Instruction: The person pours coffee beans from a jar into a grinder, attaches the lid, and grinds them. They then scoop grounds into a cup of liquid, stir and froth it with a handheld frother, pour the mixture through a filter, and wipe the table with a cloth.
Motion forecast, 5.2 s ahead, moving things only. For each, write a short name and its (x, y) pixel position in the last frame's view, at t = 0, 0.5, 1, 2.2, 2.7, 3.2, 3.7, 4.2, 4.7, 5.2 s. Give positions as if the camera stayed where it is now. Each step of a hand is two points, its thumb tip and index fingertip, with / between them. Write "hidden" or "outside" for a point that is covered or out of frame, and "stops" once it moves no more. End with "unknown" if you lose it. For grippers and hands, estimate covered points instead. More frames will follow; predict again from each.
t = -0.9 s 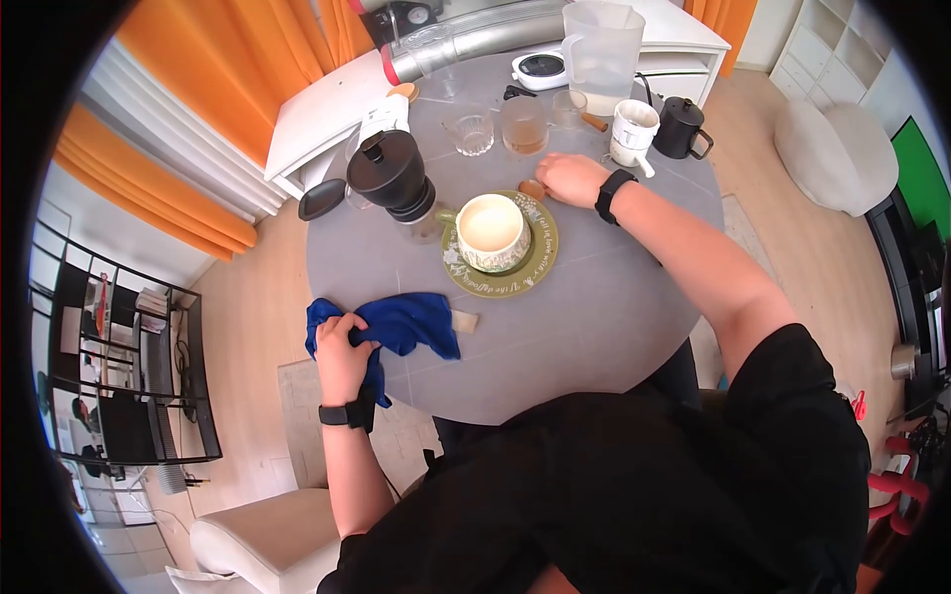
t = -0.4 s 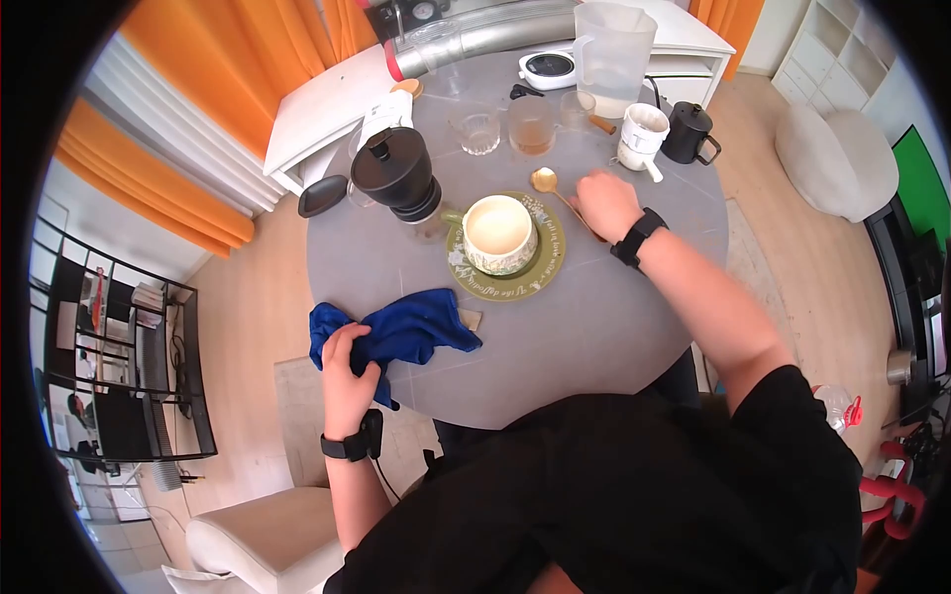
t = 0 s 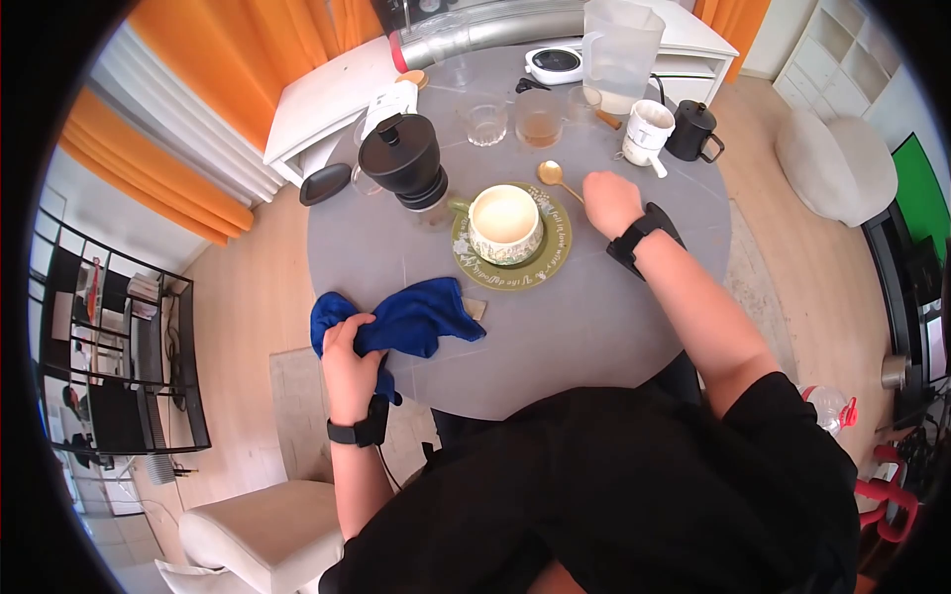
blue cloth: (398, 324) (466, 354) (486, 352) (608, 319) (514, 351) (487, 347) (480, 348) (417, 325) (421, 305) (440, 316)
gold spoon: (569, 189) (581, 203) (651, 307) (706, 249) (529, 306) (499, 307) (506, 266) (560, 220) stops
left hand: (378, 353)/(369, 318) (456, 393)/(453, 351) (484, 389)/(483, 348) (592, 315)/(592, 280) (490, 346)/(473, 322) (480, 353)/(449, 330) (460, 359)/(445, 332) (395, 299)/(380, 281) (446, 329)/(425, 288) (461, 353)/(459, 308)
right hand: (594, 198)/(594, 201) (608, 215)/(607, 219) (685, 355)/(677, 318) (720, 311)/(716, 284) (573, 345)/(570, 331) (567, 339)/(546, 334) (578, 319)/(557, 294) (567, 254)/(564, 240) (569, 209)/(575, 217) (556, 192)/(556, 201)

